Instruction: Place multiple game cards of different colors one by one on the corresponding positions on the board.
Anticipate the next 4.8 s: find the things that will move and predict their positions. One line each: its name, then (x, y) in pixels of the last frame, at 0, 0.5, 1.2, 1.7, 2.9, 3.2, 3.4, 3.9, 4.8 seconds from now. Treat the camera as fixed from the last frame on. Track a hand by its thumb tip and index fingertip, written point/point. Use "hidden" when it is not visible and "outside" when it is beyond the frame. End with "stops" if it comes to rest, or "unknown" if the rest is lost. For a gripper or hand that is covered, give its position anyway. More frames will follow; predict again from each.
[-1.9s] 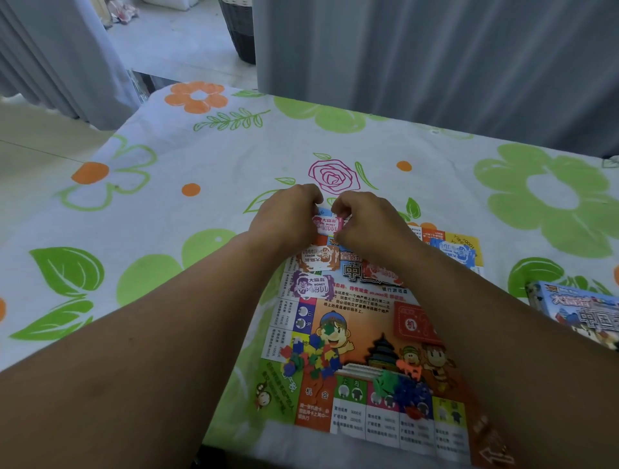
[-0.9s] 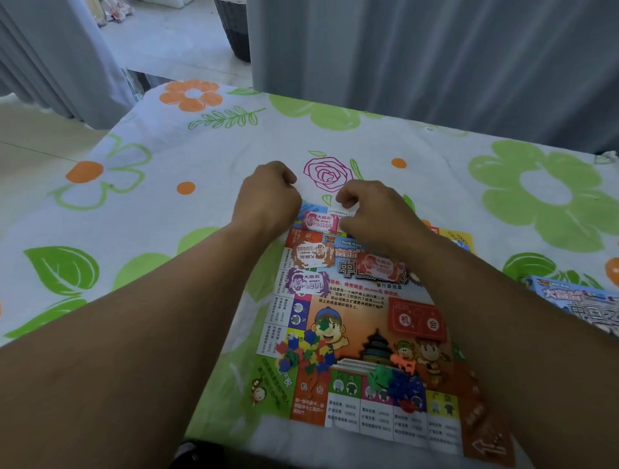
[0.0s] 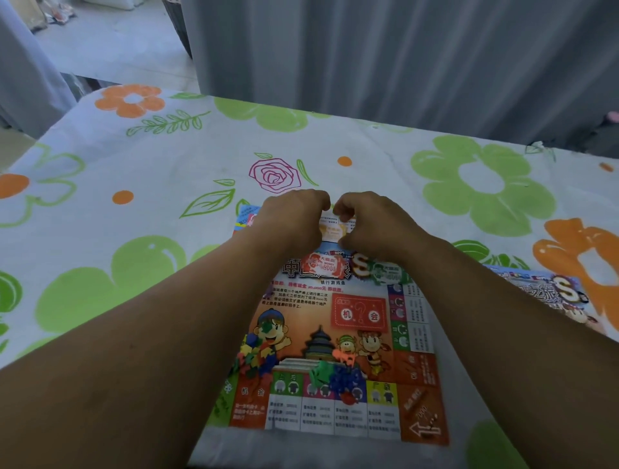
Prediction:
yellow game money cards: (332, 228) (330, 230) (330, 228) (330, 229) (329, 229) (331, 228) (329, 229) (328, 229) (318, 229)
left hand: (315, 232)/(327, 200) (313, 232)/(324, 201) (318, 228)/(325, 201) (316, 227)/(323, 200) (304, 223)/(318, 191) (310, 230)/(320, 194) (310, 230)/(318, 192) (311, 230)/(317, 191) (339, 225)/(350, 194)
right hand: (342, 241)/(334, 212) (341, 241)/(331, 215) (340, 241)/(333, 212) (339, 239)/(331, 215) (356, 233)/(348, 210) (342, 238)/(334, 210) (342, 239)/(331, 213) (339, 240)/(330, 215) (406, 230)/(393, 208)

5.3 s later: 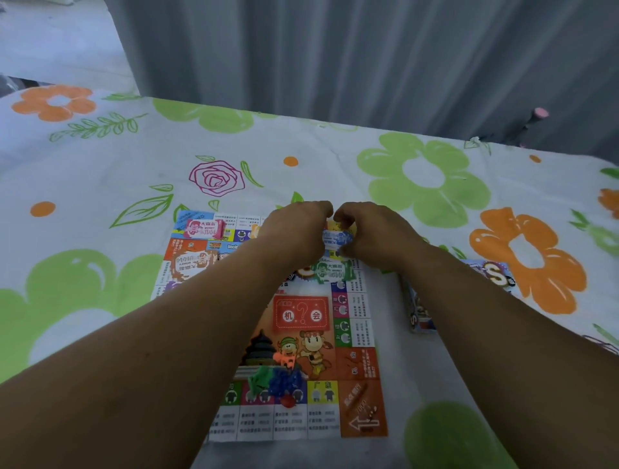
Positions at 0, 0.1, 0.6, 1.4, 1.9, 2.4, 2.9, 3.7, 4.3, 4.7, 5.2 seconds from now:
left hand: (315, 242)/(327, 214) (316, 242)/(329, 215) (315, 239)/(325, 215) (316, 238)/(325, 212) (314, 238)/(323, 212) (306, 224)/(319, 195) (314, 266)/(329, 241) (322, 272)/(335, 243) stops
right hand: (339, 249)/(336, 222) (339, 249)/(334, 221) (342, 246)/(334, 222) (343, 247)/(334, 222) (342, 249)/(335, 223) (362, 237)/(349, 217) (358, 272)/(346, 247) (345, 279)/(340, 253) (349, 275)/(340, 254) (361, 266)/(343, 251) (352, 272)/(343, 255)

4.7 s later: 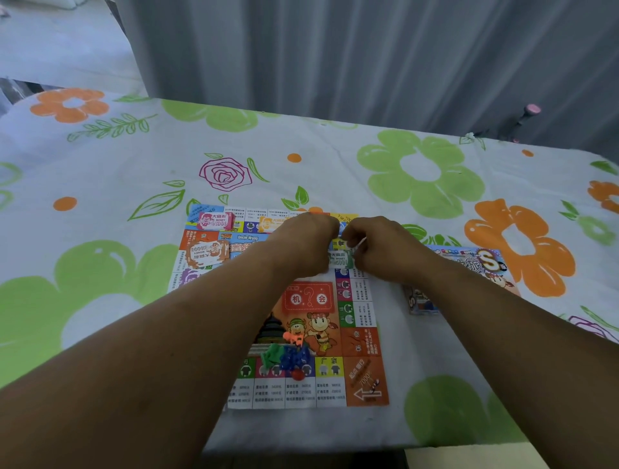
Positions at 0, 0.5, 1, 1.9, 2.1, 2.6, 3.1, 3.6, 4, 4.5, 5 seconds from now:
left hand: (324, 262)/(332, 234) (325, 263)/(333, 235) (324, 262)/(335, 237) (323, 260)/(334, 237) (324, 260)/(335, 236) (318, 245)/(325, 220) (255, 248)/(270, 220) (260, 260)/(275, 231) (265, 261)/(277, 232) (267, 260)/(277, 231) (235, 222)/(251, 206)
right hand: (362, 253)/(344, 240) (354, 260)/(345, 244) (344, 268)/(337, 240) (346, 264)/(340, 244) (346, 264)/(340, 245) (359, 254)/(347, 236) (297, 257)/(290, 235) (287, 261)/(276, 245) (290, 261)/(280, 245) (288, 260)/(279, 245) (302, 233)/(290, 221)

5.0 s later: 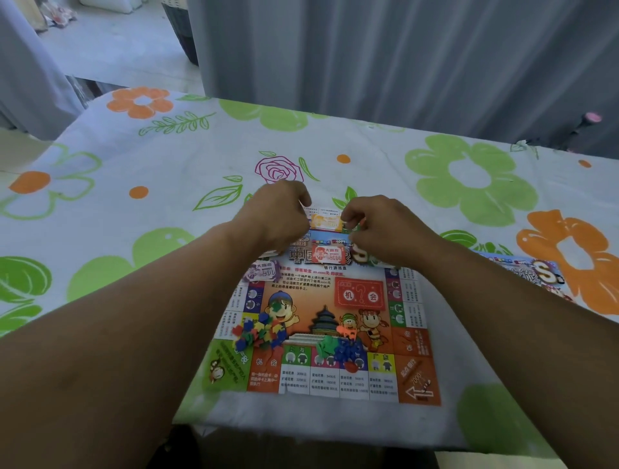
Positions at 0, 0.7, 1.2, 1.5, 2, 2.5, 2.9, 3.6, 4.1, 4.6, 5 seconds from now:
left hand: (294, 217)/(308, 203) (255, 254)/(259, 228) (255, 248)/(264, 224) (254, 248)/(264, 223) (253, 248)/(263, 225) (254, 249)/(263, 220) (237, 247)/(248, 239) (252, 282)/(256, 255) (252, 279)/(259, 249) stops
right hand: (355, 232)/(343, 219) (276, 246)/(260, 222) (274, 248)/(263, 229) (274, 248)/(264, 227) (276, 248)/(264, 229) (279, 247)/(271, 233) (286, 256)/(278, 246) (271, 278)/(258, 253) (268, 279)/(259, 258) (272, 277)/(264, 253) (271, 277)/(264, 256)

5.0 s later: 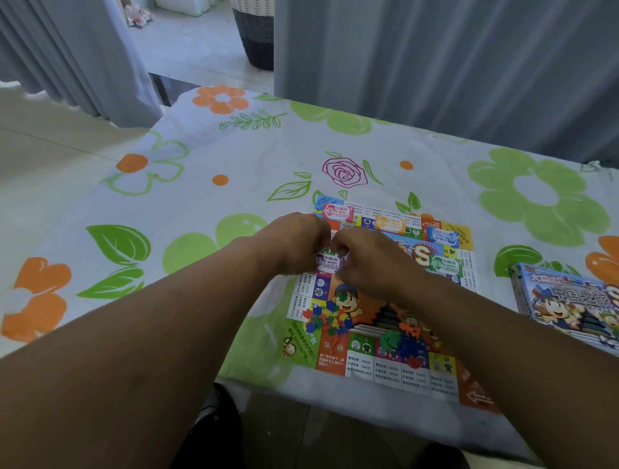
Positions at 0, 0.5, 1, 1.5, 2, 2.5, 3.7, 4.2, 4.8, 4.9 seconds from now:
left hand: (319, 266)/(326, 241) (318, 267)/(325, 242) (320, 266)/(326, 243) (320, 267)/(326, 243) (317, 267)/(324, 242) (317, 263)/(323, 238) (322, 238)/(332, 209) (323, 240)/(330, 211) (307, 219)/(320, 208) (310, 219)/(320, 208)
right hand: (338, 268)/(333, 248) (339, 268)/(333, 249) (339, 268)/(331, 252) (339, 270)/(328, 250) (342, 267)/(337, 250) (342, 264)/(338, 243) (343, 244)/(338, 226) stops

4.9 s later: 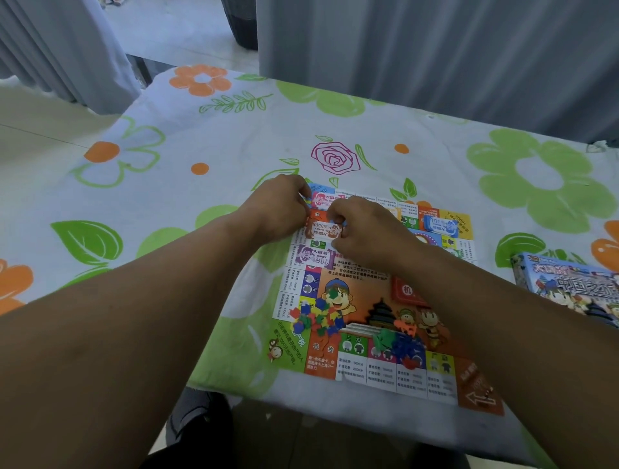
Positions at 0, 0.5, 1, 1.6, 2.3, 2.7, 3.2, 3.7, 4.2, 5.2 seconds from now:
left hand: (297, 210)/(309, 197) (298, 207)/(305, 193) (303, 198)/(306, 188) (309, 240)/(322, 205) (312, 236)/(322, 202) (313, 234)/(322, 202) (300, 261)/(307, 240) (305, 262)/(310, 246) (306, 262)/(312, 246) (308, 259)/(313, 239)
right hand: (335, 236)/(329, 216) (334, 237)/(328, 218) (332, 235)/(328, 217) (334, 237)/(330, 219) (334, 237)/(330, 219) (333, 237)/(329, 218) (324, 260)/(330, 243) (323, 264)/(326, 251) (324, 265)/(323, 246) (333, 255)/(334, 235)

